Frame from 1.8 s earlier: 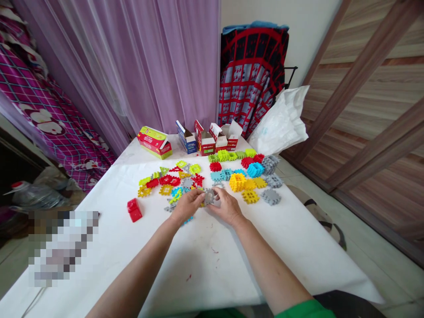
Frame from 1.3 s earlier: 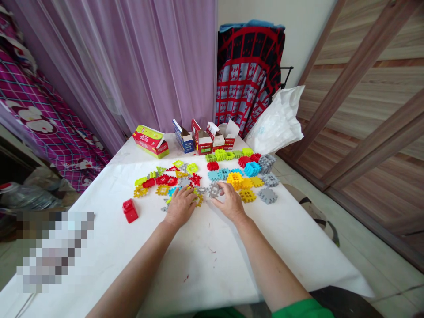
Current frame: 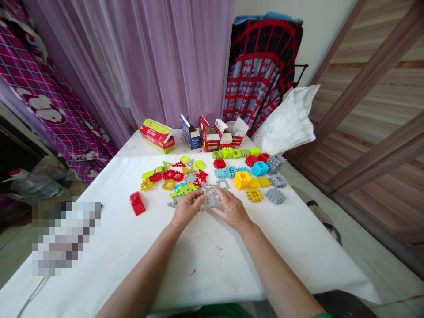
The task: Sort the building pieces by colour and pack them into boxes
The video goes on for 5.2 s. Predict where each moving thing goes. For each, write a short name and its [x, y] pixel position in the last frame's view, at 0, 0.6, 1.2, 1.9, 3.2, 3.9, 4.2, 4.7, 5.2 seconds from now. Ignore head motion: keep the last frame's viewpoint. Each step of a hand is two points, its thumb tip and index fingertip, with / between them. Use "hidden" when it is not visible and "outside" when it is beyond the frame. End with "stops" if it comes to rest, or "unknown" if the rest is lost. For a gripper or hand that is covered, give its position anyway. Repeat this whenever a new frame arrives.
grey square building piece: [211, 198] [277, 180] stops
lime green window piece: [189, 188] [189, 188] [189, 188] [189, 188] [198, 181] [186, 194] [188, 188] [187, 190] [190, 196]
left hand: [203, 196]/[204, 194] [193, 196]/[195, 194] [193, 196]/[193, 194] [175, 192]/[176, 190] [186, 192]/[185, 182] [180, 185]/[178, 191] [185, 192]/[184, 183] [181, 190]/[180, 189] [186, 192]/[185, 190]
right hand: [213, 207]/[211, 186] [277, 187]/[277, 174] [286, 183]/[281, 175] [254, 190]/[248, 187] [205, 180]/[202, 183] [192, 194]/[190, 187] [194, 191]/[193, 183] [193, 196]/[192, 193] [192, 205]/[189, 194]

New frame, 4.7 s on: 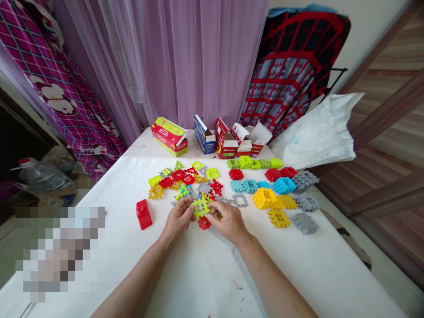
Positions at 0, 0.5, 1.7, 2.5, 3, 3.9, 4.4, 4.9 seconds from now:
lime green window piece: [201, 206] [204, 214] hidden hidden hidden hidden hidden hidden
lime green square frame piece: [213, 173] [213, 173] [213, 173] [210, 173] [210, 172] [210, 173] [257, 157] [259, 160]
right hand: [208, 214]/[206, 210] [207, 224]/[203, 211] [250, 164]/[243, 152] [208, 180]/[213, 173] [210, 180]/[214, 172] [210, 180]/[213, 172] [251, 162]/[257, 159] [254, 164]/[260, 163]

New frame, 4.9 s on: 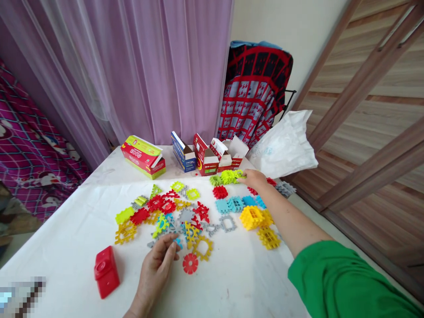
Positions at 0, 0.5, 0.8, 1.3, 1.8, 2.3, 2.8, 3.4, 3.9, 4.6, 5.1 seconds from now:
lime green solid square piece: [125, 216] [125, 216] [125, 216] [125, 216] [125, 216] [125, 216] [129, 220] [140, 229] stops
left hand: [176, 243]/[176, 237] [176, 244]/[176, 239] [176, 243]/[176, 238] [174, 246]/[175, 239] [164, 259]/[168, 251] [158, 248]/[159, 235] [160, 219]/[151, 208] [141, 203]/[143, 192] [161, 193]/[153, 191] [175, 189]/[177, 186] unknown
right hand: [237, 179]/[243, 177] [236, 180]/[241, 177] [247, 178]/[247, 176] [217, 231]/[212, 231] [211, 239]/[208, 238] [211, 242]/[208, 240] [212, 234]/[208, 232] [207, 226]/[204, 226] [206, 229]/[202, 229] [208, 224]/[204, 225] [207, 224]/[202, 226]

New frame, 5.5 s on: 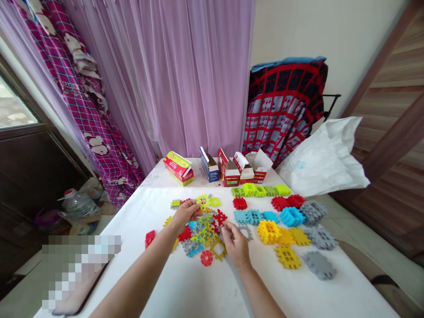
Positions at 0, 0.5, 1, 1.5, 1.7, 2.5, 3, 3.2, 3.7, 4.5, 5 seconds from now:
lime green square frame piece: [204, 202] [222, 233] [225, 238] [232, 239] [243, 230] [257, 185] hidden hidden hidden hidden hidden
left hand: [201, 202]/[199, 206] [218, 239]/[214, 239] [223, 247]/[218, 251] [229, 248]/[226, 250] [218, 235]/[220, 238] [205, 234]/[208, 230] [204, 232]/[206, 228] [204, 229]/[206, 227] [209, 235]/[210, 232] [213, 256]/[216, 255] [211, 252]/[213, 245]
right hand: [224, 228]/[221, 224] [231, 236]/[230, 233] [235, 251]/[229, 232] [236, 250]/[231, 231] [250, 239]/[244, 221] [259, 191]/[253, 181] [259, 187]/[256, 178] [251, 205]/[246, 201] [229, 242]/[225, 240] [228, 243]/[225, 245] [229, 244]/[225, 243]

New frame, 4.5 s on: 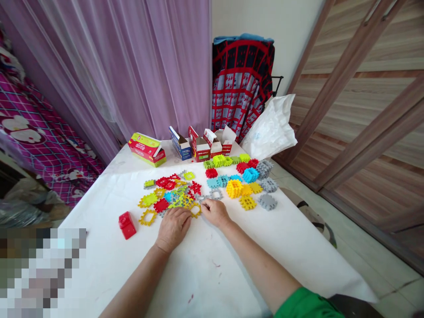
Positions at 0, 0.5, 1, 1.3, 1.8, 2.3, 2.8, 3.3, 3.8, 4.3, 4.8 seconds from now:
left hand: [191, 217]/[193, 217] [188, 216]/[190, 210] [191, 217]/[190, 209] [189, 216]/[190, 209] [188, 216]/[190, 209] [183, 216]/[190, 210] [170, 211]/[172, 208] [160, 210]/[161, 204] [163, 211]/[161, 205] [161, 208]/[160, 204] [154, 204]/[155, 205]

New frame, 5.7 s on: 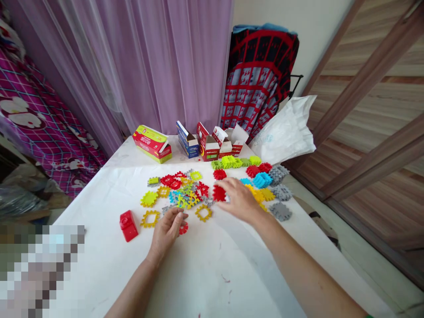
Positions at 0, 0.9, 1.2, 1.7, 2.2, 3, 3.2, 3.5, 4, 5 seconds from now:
red square frame piece: [176, 184] [176, 184] [176, 184] [176, 184] [176, 184] [176, 184] [175, 184] [174, 185] [172, 186] [174, 199]
left hand: [183, 213]/[182, 213] [177, 212]/[175, 209] [177, 212]/[175, 209] [177, 212]/[175, 210] [163, 203]/[163, 200] [163, 203]/[166, 201] [162, 203]/[164, 200] [160, 202]/[162, 200] [158, 199]/[157, 195] [170, 205]/[167, 209]
right hand: [218, 200]/[215, 185] [259, 172]/[248, 162] [255, 169]/[246, 164] [253, 171]/[245, 166] [212, 176]/[206, 175] [197, 181]/[191, 177] [178, 183]/[176, 178] [166, 187]/[169, 181] [177, 196]/[165, 184] [181, 207]/[175, 190]

